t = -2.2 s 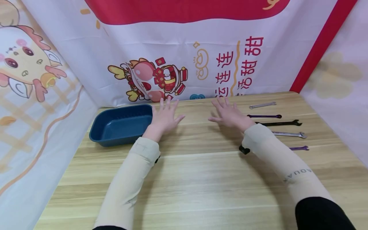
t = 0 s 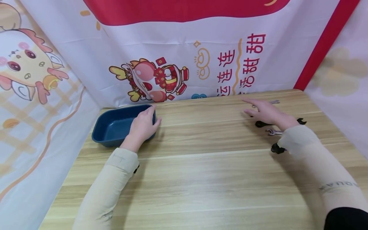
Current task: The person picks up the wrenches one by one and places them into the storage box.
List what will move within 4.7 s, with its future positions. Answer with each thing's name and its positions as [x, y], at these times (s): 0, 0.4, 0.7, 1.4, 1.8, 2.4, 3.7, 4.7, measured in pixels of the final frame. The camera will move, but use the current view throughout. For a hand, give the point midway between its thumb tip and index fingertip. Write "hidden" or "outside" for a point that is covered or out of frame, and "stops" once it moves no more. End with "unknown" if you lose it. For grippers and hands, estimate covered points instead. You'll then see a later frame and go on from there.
dark blue storage box: [125, 126] [125, 126] [125, 126] [125, 126] [125, 125] [131, 124] [146, 124] [160, 123]
left hand: [156, 112] [156, 116] [157, 119] [158, 122] [159, 122] [164, 122] [179, 122] [193, 121]
right hand: [239, 104] [252, 110] [259, 113] [264, 115] stops

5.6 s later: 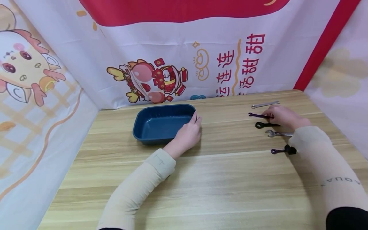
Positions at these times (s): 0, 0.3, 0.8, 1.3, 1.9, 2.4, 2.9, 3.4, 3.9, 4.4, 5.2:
dark blue storage box: [165, 124] [168, 124] [174, 124] [177, 125] stops
short purple wrench: [265, 116] [266, 116] [266, 116] [265, 115] [264, 116] [262, 115] [259, 113] [254, 113] [249, 112] [244, 112] [236, 110]
left hand: [198, 123] [201, 124] [206, 123] [210, 122] [211, 118] [202, 112] [185, 109] [170, 110] [158, 115] [153, 120] [151, 123]
right hand: [262, 119] [264, 118] [264, 118] [262, 118] [261, 118] [258, 118] [254, 117] [252, 114] [247, 114] [243, 114] [235, 111]

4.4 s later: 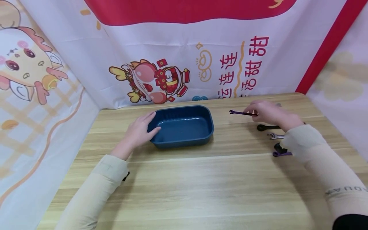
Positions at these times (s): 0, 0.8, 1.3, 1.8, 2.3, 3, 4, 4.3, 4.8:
short purple wrench: [247, 114] [238, 111] [229, 111] [216, 115] [205, 119] [193, 124] [182, 130] [183, 131] [181, 134]
left hand: [155, 120] [152, 123] [152, 125] [153, 125] [154, 127] [154, 128] unknown
right hand: [246, 116] [237, 113] [228, 113] [213, 117] [203, 121] [193, 125] [180, 131] [180, 132] [179, 134]

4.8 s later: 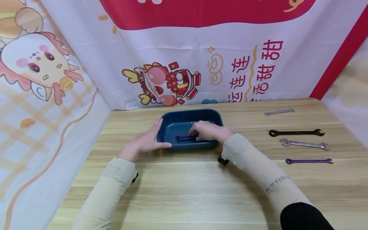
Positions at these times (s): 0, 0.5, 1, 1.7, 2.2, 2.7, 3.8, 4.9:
right hand: [189, 137] [187, 138] [185, 140] [184, 140] [184, 140] [184, 139] [191, 133] [214, 127]

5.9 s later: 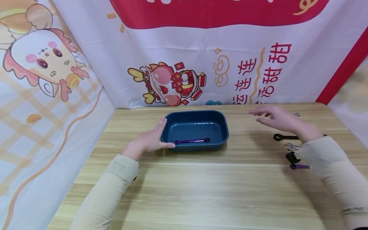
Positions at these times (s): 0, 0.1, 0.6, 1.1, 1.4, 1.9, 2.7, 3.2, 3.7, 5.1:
right hand: [250, 116] [253, 115] [270, 115] [279, 116] [281, 116] [278, 115] [277, 117] [277, 117] [276, 116] [277, 119]

